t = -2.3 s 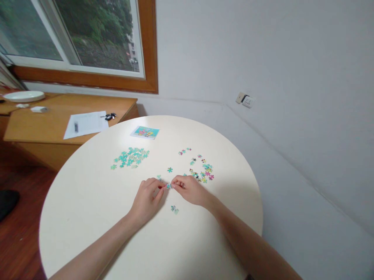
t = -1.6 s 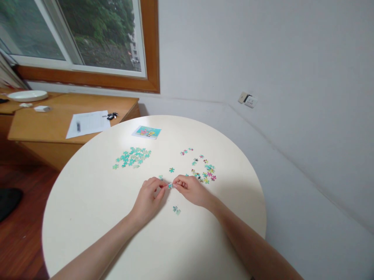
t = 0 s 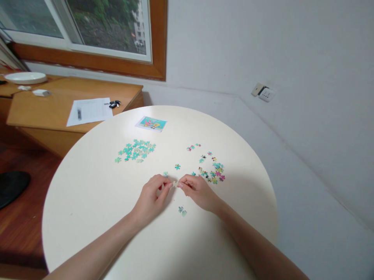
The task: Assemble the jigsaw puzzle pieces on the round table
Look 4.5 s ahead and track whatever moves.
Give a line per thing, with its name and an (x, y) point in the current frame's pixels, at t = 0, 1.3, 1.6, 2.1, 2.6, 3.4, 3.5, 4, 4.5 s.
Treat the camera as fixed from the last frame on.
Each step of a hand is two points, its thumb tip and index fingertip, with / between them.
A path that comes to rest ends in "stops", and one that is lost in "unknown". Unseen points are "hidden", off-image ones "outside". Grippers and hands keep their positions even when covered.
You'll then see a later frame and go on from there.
left hand: (169, 184)/(170, 189) (171, 185)/(174, 189) (171, 185)/(174, 187) (172, 186)/(175, 184) (175, 189)/(177, 182) stops
right hand: (178, 184)/(181, 190) (178, 186)/(179, 186) (177, 186)/(179, 185) (178, 186)/(180, 184) (178, 185)/(181, 184) (177, 185)/(177, 183) (177, 186)/(177, 183) stops

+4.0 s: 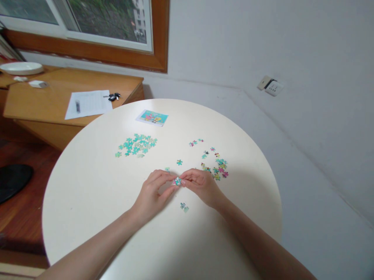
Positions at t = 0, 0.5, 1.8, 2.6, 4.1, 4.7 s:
right hand: (179, 182)/(178, 181) (181, 181)/(179, 182) (182, 180)/(180, 182) (182, 181)/(179, 183) (181, 180)/(180, 189) (180, 180)/(184, 191)

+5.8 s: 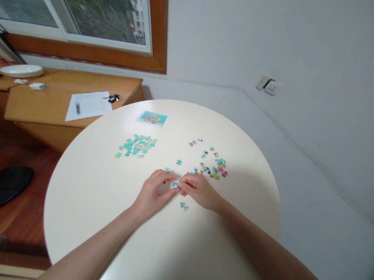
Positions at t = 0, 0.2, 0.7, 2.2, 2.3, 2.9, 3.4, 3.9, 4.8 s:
teal and pink jigsaw piece: (175, 184) (175, 184) (175, 186) (181, 183) (183, 180) (179, 180) (181, 177) (179, 178) (181, 180)
left hand: (177, 187)/(176, 183) (178, 188)/(173, 185) (179, 188)/(173, 187) (178, 189)/(179, 181) (178, 188)/(177, 182) (194, 236)/(196, 218) (185, 232)/(192, 220) (173, 213)/(176, 216) (176, 205)/(182, 202)
right hand: (177, 184)/(181, 194) (177, 184)/(181, 193) (178, 184)/(180, 192) (178, 180)/(181, 185) (180, 177)/(183, 183) (179, 179)/(180, 180) (179, 178)/(178, 175) (179, 180)/(177, 175) (180, 181)/(180, 179)

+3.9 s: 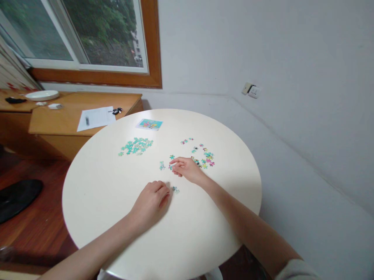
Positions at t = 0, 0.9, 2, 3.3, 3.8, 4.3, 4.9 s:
teal and pink jigsaw piece: (171, 167) (173, 169) (174, 174) (177, 176) stops
left hand: (166, 193)/(169, 197) (169, 189)/(175, 188) (164, 178)/(164, 166) (164, 177)/(164, 166) (164, 177)/(164, 166) (164, 178)/(167, 168) (162, 176)/(166, 170)
right hand: (171, 168)/(170, 165) (172, 170)/(172, 168) (173, 173)/(173, 174) (176, 174)/(176, 173) (179, 166)/(182, 167) (205, 153)/(201, 153) (214, 153)/(208, 153)

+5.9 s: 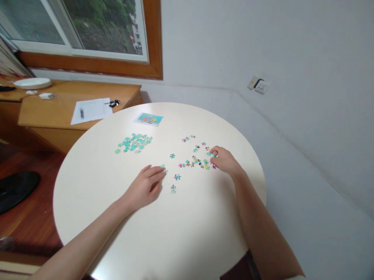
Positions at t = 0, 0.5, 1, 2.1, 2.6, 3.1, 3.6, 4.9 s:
joined turquoise patterned jigsaw pair: (164, 169) (165, 174) (165, 177) (166, 167) (164, 164) (162, 162) stops
light green jigsaw piece: (212, 154) (211, 153) (212, 155) (175, 153) (162, 152) stops
left hand: (159, 182)/(168, 176) (160, 181)/(169, 178) (163, 183)/(168, 175) (168, 172)/(167, 163) (166, 168)/(167, 162) (164, 165)/(164, 160) (162, 164)/(163, 158) (158, 160)/(161, 159)
right hand: (214, 159)/(210, 154) (212, 155)/(209, 151) (210, 156)/(210, 155) (175, 153)/(175, 155) (164, 153)/(162, 153) (166, 152)/(161, 150) stops

